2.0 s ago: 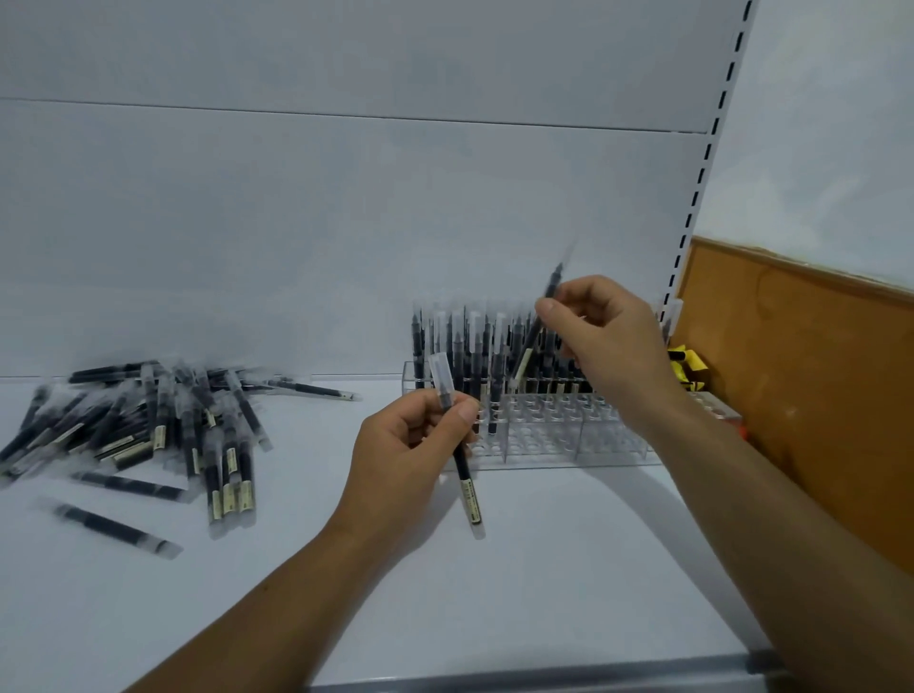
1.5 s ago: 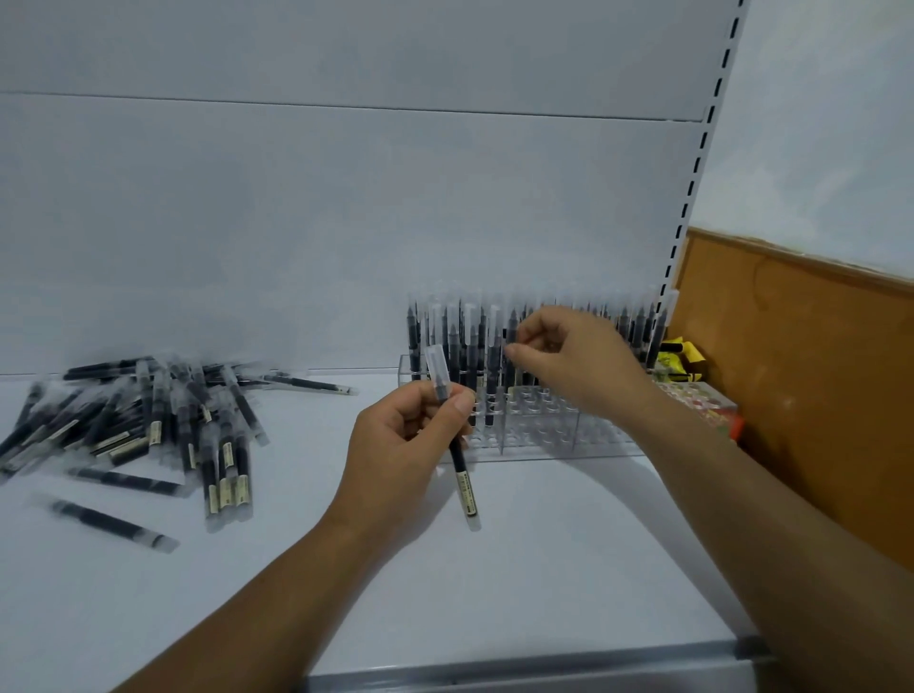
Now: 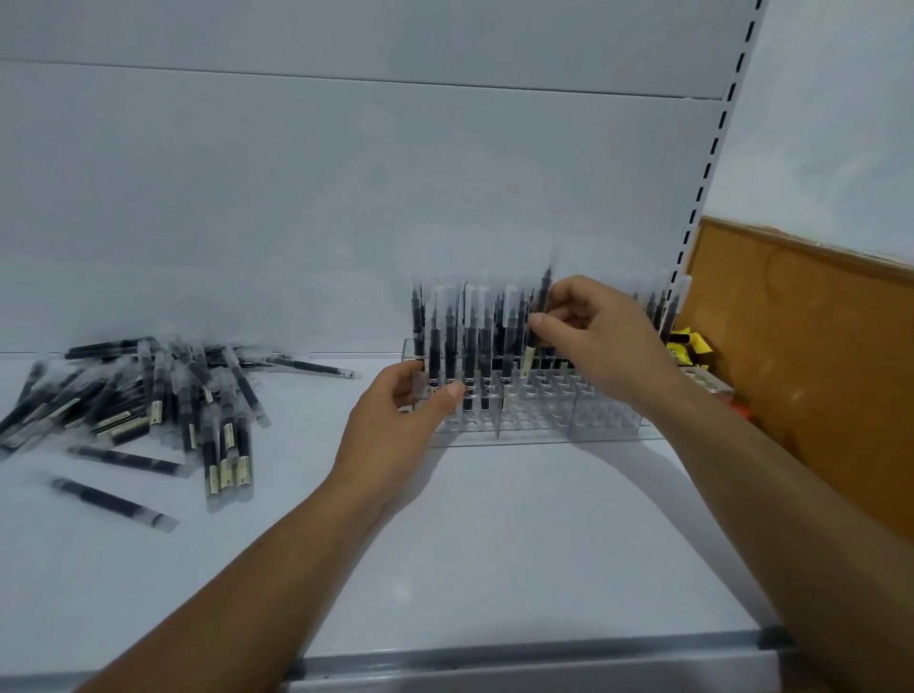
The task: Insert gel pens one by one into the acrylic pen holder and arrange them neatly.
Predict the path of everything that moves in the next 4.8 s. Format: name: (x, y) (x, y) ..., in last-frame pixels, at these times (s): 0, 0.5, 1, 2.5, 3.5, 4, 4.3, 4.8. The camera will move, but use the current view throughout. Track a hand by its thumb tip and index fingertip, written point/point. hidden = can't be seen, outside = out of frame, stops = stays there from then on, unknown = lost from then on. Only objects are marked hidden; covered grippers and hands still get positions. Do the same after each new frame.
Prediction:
black gel pen with clear cap: (538, 317) (520, 353) (517, 354) hidden hidden hidden hidden hidden
black gel pen with clear cap: hidden hidden hidden (280, 439) (475, 339) (595, 308) (567, 303) (537, 351)
black gel pen with clear cap: hidden hidden hidden hidden (409, 375) (515, 376) stops
black gel pen with clear cap: hidden hidden hidden (141, 455) (404, 383) (504, 391) stops
left hand: (455, 381)/(422, 354) (450, 382)/(420, 356) (438, 357)/(413, 339) (139, 456)/(151, 446) (420, 394)/(415, 370) (519, 418)/(525, 398) stops
right hand: (531, 315)/(537, 309) (515, 344)/(531, 350) (524, 350)/(522, 337) (271, 453)/(291, 446) (465, 379)/(477, 372) (580, 330)/(585, 311) (552, 319)/(558, 317) (532, 363)/(533, 369)

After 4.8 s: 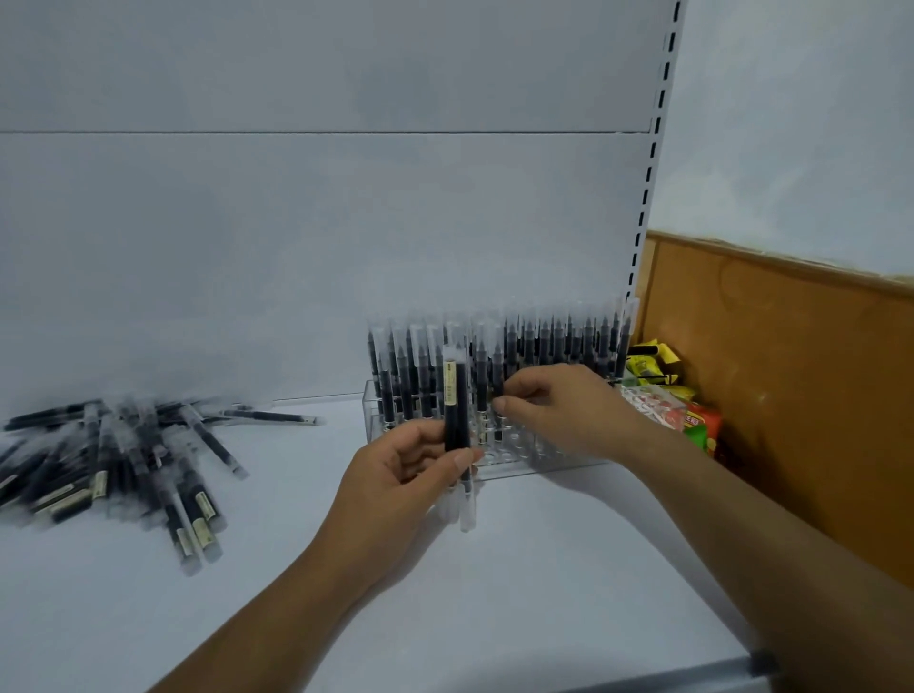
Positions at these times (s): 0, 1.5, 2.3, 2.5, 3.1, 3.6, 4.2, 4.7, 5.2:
black gel pen with clear cap: (463, 416) (562, 348) (498, 378) (498, 381) hidden hidden hidden hidden hidden
black gel pen with clear cap: (454, 434) (457, 418) (462, 414) (463, 414) (470, 418) (541, 329) (514, 382) hidden hidden
left hand: (472, 457)/(476, 431) (469, 428)/(482, 409) (472, 429)/(482, 406) (473, 429)/(483, 406) (472, 427)/(485, 407) (472, 455)/(470, 416) (473, 458)/(471, 417) stops
right hand: (492, 396)/(495, 401) (535, 350)/(527, 322) (482, 385)/(501, 389) (497, 385)/(501, 374) (481, 418)/(465, 391) (530, 339)/(531, 325) (504, 382)/(508, 375) (471, 368)/(493, 354) (503, 380)/(511, 378)

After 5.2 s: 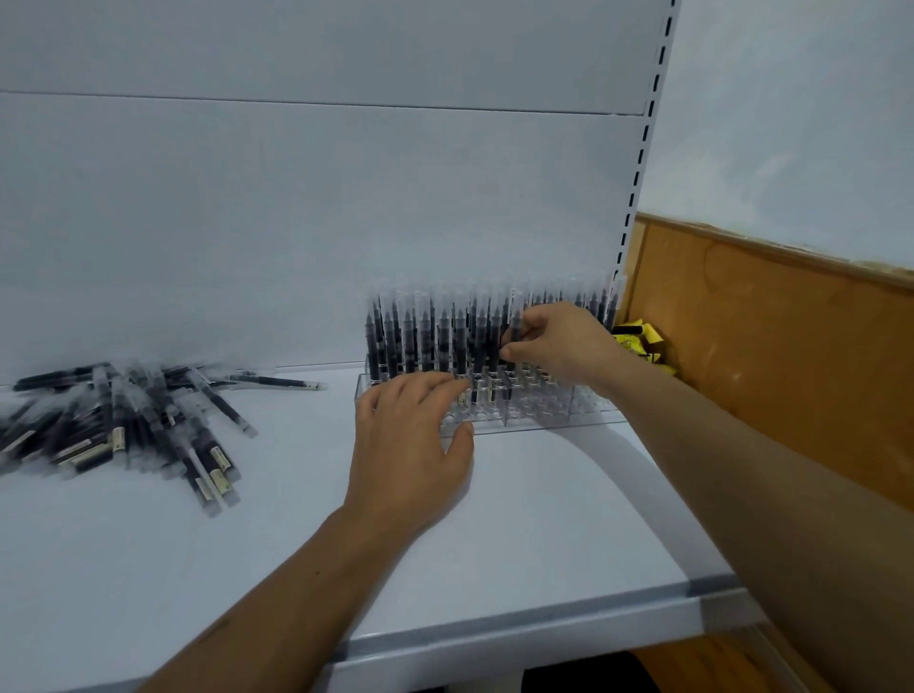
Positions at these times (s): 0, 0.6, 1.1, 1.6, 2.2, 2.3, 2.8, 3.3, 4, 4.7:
black gel pen with clear cap: hidden hidden hidden (210, 446) (225, 433) (226, 427) (305, 357) (563, 332) (538, 308) (526, 354)
black gel pen with clear cap: hidden hidden hidden hidden (125, 393) (116, 381) (222, 310) (507, 331) (502, 356) (511, 368)
black gel pen with clear cap: hidden hidden hidden hidden (119, 412) (109, 403) (217, 339) (500, 366) (496, 374) (502, 382)
left hand: (467, 422)/(467, 379) (355, 394)/(358, 361) (89, 462)/(78, 431) (131, 408)/(92, 424) (130, 409)/(118, 422) (119, 397)/(106, 409) (238, 348)/(235, 345) (514, 378)/(507, 363) (514, 393)/(514, 382) (518, 398)/(517, 383)
right hand: (498, 349)/(505, 348) (422, 358)/(436, 365) (164, 470)/(199, 477) (226, 457)/(217, 449) (230, 441)/(216, 420) (229, 434)/(215, 415) (302, 364)/(298, 342) (554, 332)/(559, 319) (529, 307)/(539, 302) (527, 347)/(540, 354)

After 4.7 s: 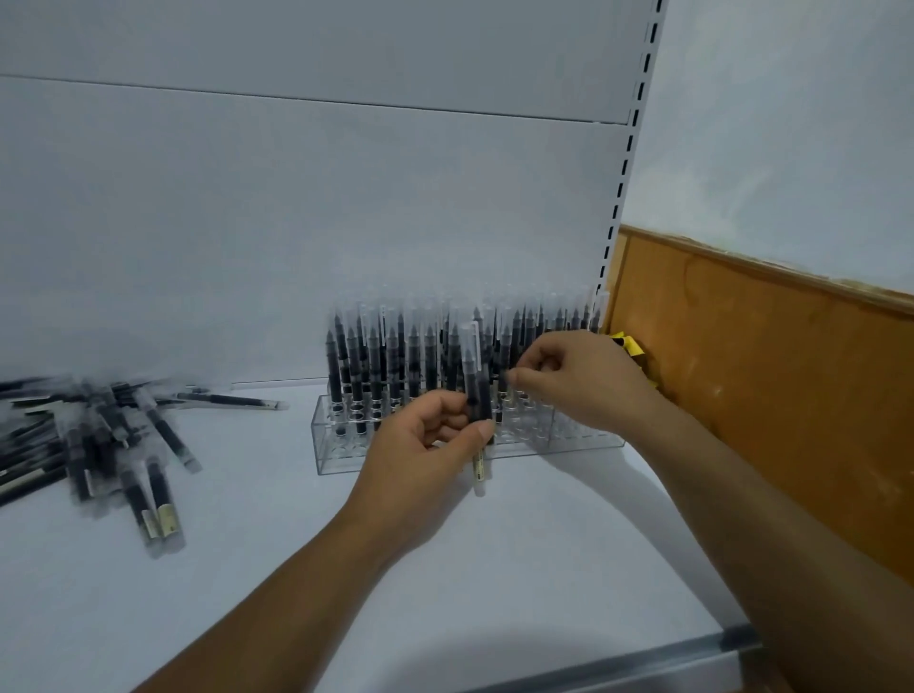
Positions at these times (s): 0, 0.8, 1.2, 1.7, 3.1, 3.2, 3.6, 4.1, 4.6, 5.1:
black gel pen with clear cap: (484, 393) (542, 306) (521, 357) (521, 364) hidden hidden hidden hidden hidden hidden
black gel pen with clear cap: (474, 409) (476, 412) (477, 412) (479, 414) (541, 353) (535, 360) (538, 367) hidden hidden hidden
left hand: (492, 427)/(491, 410) (493, 430)/(497, 416) (493, 431)/(497, 419) (494, 432)/(497, 417) (486, 448)/(471, 398) (486, 449)/(471, 397) (485, 452)/(475, 398) (300, 442)/(300, 400) outside outside
right hand: (504, 367)/(518, 375) (537, 297)/(542, 305) (516, 347)/(529, 355) (520, 355)/(529, 370) (535, 326)/(550, 338) (525, 342)/(545, 351) (529, 356)/(549, 363) (338, 413)/(341, 416) (78, 528)/(89, 474) (121, 507)/(107, 506)

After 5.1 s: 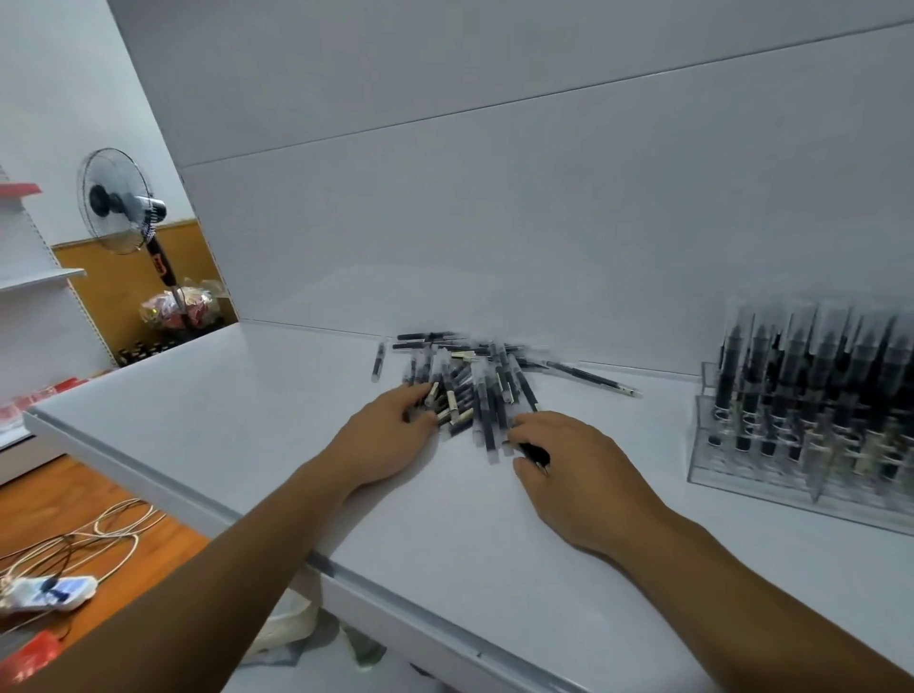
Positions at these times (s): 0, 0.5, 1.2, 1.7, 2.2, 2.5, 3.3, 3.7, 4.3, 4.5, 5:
black gel pen with clear cap: hidden hidden hidden (557, 462) (557, 463) (541, 423) outside outside outside outside outside
black gel pen with clear cap: hidden hidden hidden hidden hidden (405, 380) outside outside outside outside outside
black gel pen with clear cap: hidden hidden hidden hidden hidden hidden (910, 462) outside outside stops
left hand: (434, 406)/(441, 383) (399, 355)/(386, 344) (400, 365)/(400, 381) (430, 384)/(413, 396) (425, 367)/(394, 395) (410, 339)/(421, 363) outside outside outside outside outside
right hand: (520, 448)/(506, 443) (501, 454)/(491, 416) (544, 430)/(536, 431) (556, 448)/(569, 472) (554, 446)/(573, 477) (538, 411)/(539, 424) outside outside outside outside outside

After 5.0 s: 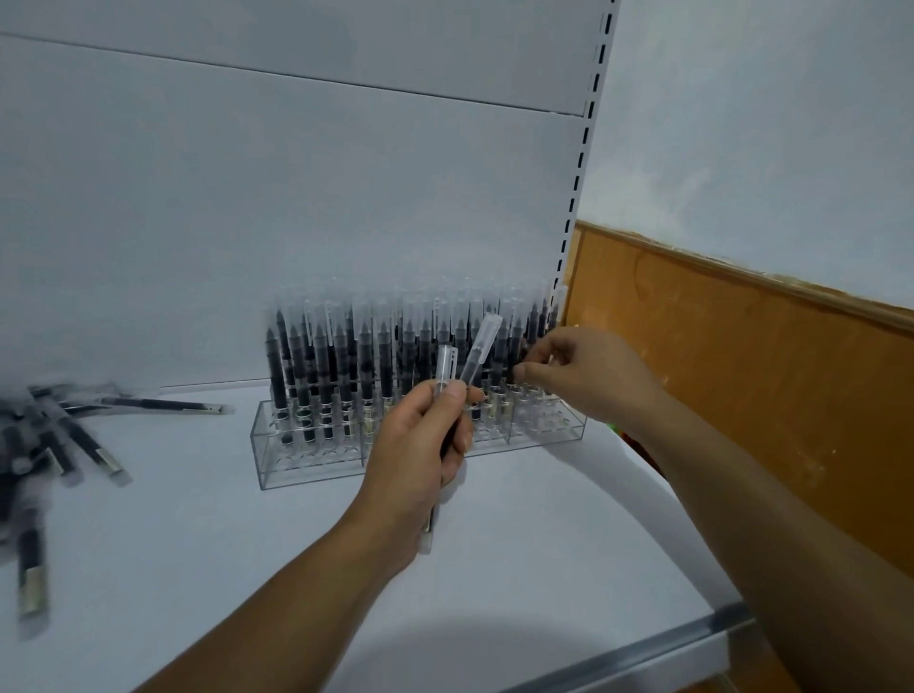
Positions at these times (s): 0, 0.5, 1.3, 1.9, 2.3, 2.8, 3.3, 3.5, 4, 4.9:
black gel pen with clear cap: (464, 386) (490, 364) (533, 351) (534, 359) hidden hidden hidden hidden hidden hidden
black gel pen with clear cap: (438, 449) (444, 450) (443, 449) (444, 450) (468, 417) (582, 311) (545, 349) (545, 354) hidden hidden
black gel pen with clear cap: (30, 557) (30, 557) (30, 557) (30, 557) (30, 557) (30, 557) (30, 557) (30, 557) (30, 557) (67, 543)
left hand: (458, 382)/(484, 402) (465, 382)/(492, 406) (463, 382)/(492, 403) (464, 382)/(493, 406) (488, 393)/(501, 423) (498, 451)/(485, 402) (494, 456)/(482, 402) (493, 455)/(485, 392) (317, 414)/(314, 350) outside
right hand: (514, 361)/(527, 370) (503, 344)/(499, 361) (527, 319)/(538, 327) (539, 336)/(549, 352) (484, 358)/(477, 376) (611, 252)/(603, 264) (543, 308)/(552, 318) (543, 307)/(555, 318) (436, 383)/(426, 376) (42, 549)/(13, 575)

